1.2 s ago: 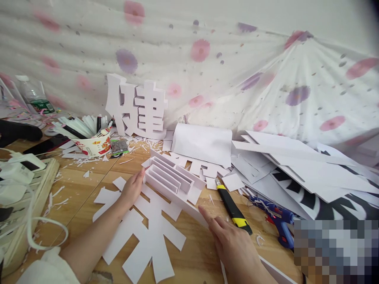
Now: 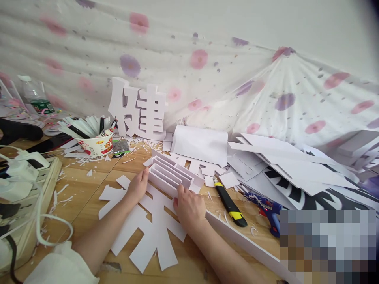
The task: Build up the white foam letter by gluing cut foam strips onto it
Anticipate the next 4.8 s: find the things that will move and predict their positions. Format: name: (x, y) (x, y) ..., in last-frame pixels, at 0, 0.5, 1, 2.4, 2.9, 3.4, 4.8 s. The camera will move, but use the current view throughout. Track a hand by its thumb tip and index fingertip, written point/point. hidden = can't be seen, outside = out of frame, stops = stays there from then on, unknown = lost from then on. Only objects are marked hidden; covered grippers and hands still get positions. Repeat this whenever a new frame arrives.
long white foam strip: (222, 229) (223, 226) (254, 222) (230, 162) (238, 164) (226, 159) (227, 166)
white foam letter with raised strips: (156, 204) (156, 204) (156, 204) (149, 205) (162, 207) (152, 202) (147, 196)
black and yellow utility knife: (229, 203) (229, 203) (229, 203) (229, 203) (229, 203) (229, 203) (221, 201)
left hand: (147, 168)/(152, 169) (147, 168)/(152, 170) (159, 176)/(155, 158) (193, 188)/(195, 166) (194, 187)/(199, 167) (185, 181)/(189, 164) (199, 211)/(199, 203)
right hand: (181, 197)/(180, 195) (179, 197)/(181, 194) (187, 201)/(189, 194) (132, 236)/(109, 222) unknown

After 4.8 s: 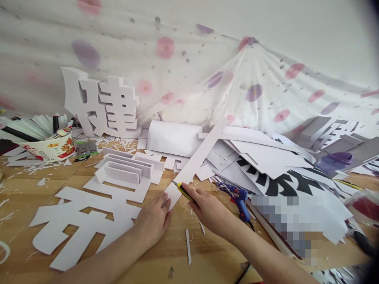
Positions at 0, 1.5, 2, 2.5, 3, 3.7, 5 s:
black and yellow utility knife: (189, 196) (182, 200) (185, 203) (193, 209) (198, 215) (184, 203) (192, 210)
right hand: (192, 202)/(182, 185) (188, 204)/(174, 190) (192, 208)/(178, 194) (201, 214)/(186, 200) (208, 223)/(192, 206) (188, 207)/(176, 193) (202, 217)/(186, 201)

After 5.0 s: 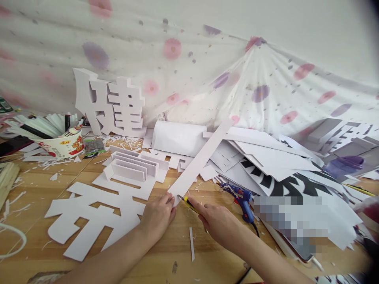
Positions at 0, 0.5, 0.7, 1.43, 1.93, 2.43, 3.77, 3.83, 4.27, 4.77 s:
long white foam strip: (200, 161) (198, 159) (197, 157) (193, 151) (197, 141) (200, 151) stops
small rectangular foam piece: hidden hidden hidden hidden (146, 188) (145, 189) (148, 181) (147, 181) (137, 185) (131, 187)
white foam letter with raised strips: (115, 198) (115, 198) (115, 198) (115, 198) (115, 198) (115, 198) (115, 198) (119, 200) (128, 207) (127, 208)
black and yellow utility knife: (196, 209) (211, 209) (208, 202) hidden hidden hidden (212, 208) stops
left hand: (172, 205)/(175, 201) (170, 202)/(173, 193) (166, 194)/(168, 184) (158, 189)/(160, 166) (136, 201)/(155, 180) (146, 197)/(154, 171) (103, 159)/(103, 155) (100, 160)/(106, 161) (107, 169)/(117, 171) (107, 173)/(118, 174)
right hand: (206, 216)/(191, 200) (215, 216)/(204, 198) (207, 207)/(202, 193) (183, 162)/(183, 165) (181, 162)/(182, 165) (167, 176)/(169, 182) (165, 186)/(166, 188) (165, 186)/(166, 188) (156, 190)/(153, 186) (150, 191)/(147, 191)

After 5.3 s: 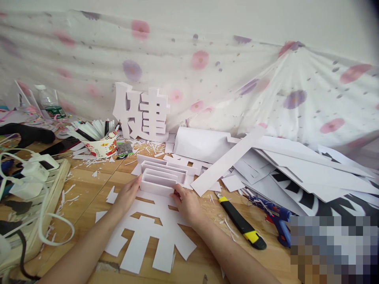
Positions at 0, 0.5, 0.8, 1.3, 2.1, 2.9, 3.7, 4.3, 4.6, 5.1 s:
small rectangular foam piece: (158, 189) (158, 188) (157, 189) (157, 191) (163, 190) (174, 183) (163, 169) (155, 160) (167, 168) (169, 170)
blue hot glue gun: (278, 215) (278, 215) (278, 215) (278, 215) (278, 215) (271, 210) (219, 179) (217, 188) (221, 189) (218, 187)
left hand: (142, 177)/(146, 179) (143, 177)/(145, 183) (143, 178)/(142, 186) unknown
right hand: (175, 195)/(170, 193) (181, 193)/(173, 188) (174, 194)/(173, 195) (174, 194)/(173, 197) (178, 190)/(173, 190) (266, 219)/(270, 213) (209, 184)/(207, 185) (208, 191)/(204, 196) (210, 192)/(207, 197) (208, 191)/(207, 198)

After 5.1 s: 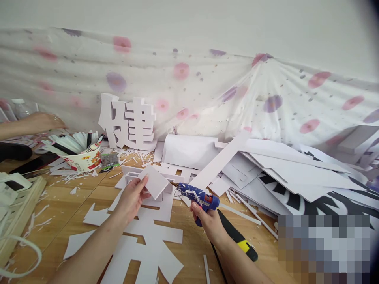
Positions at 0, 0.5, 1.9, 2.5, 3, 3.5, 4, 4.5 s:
small rectangular foam piece: (153, 181) (153, 181) (154, 182) (153, 182) (154, 185) (154, 194) (156, 195) (157, 195)
blue hot glue gun: (200, 197) (200, 198) (193, 205) (190, 207) (194, 206) (198, 205) stops
left hand: (149, 177)/(146, 182) (150, 176)/(146, 182) (149, 177)/(146, 181) (149, 177)/(146, 181) (151, 176)/(148, 181) (156, 181)/(158, 181) (158, 182)/(159, 182) (158, 184)/(159, 184)
right hand: (192, 201)/(193, 209) (191, 202)/(191, 207) (184, 210)/(184, 209) (181, 213)/(180, 210) unknown

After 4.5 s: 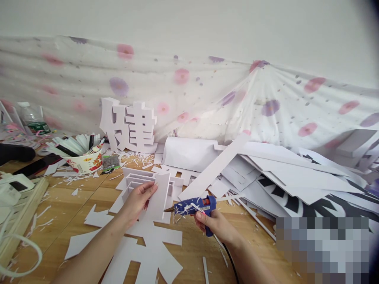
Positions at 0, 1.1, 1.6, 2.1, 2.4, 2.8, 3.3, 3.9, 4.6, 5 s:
small rectangular foam piece: (158, 196) (159, 200) (158, 201) (160, 204) (161, 205) (162, 207) (157, 197) (161, 192) (151, 203) (147, 201)
blue hot glue gun: (197, 207) (200, 202) (202, 199) (204, 196) (206, 193) (208, 192) (241, 202) (249, 216) stops
left hand: (159, 186)/(160, 186) (161, 187)/(163, 186) (162, 189)/(162, 188) (162, 190)/(163, 187) (163, 190)/(164, 189) (164, 190)/(164, 190) (158, 184)/(157, 180) (155, 187)/(160, 181) (151, 194)/(157, 184) (121, 180)/(120, 182)
right hand: (196, 212)/(199, 222) (197, 209)/(198, 212) (199, 207)/(199, 209) (199, 201)/(202, 206) (200, 197)/(203, 204) (202, 195)/(203, 203) (234, 203)/(233, 206) (249, 233)/(253, 224) (168, 205)/(171, 213) (163, 203)/(164, 211)

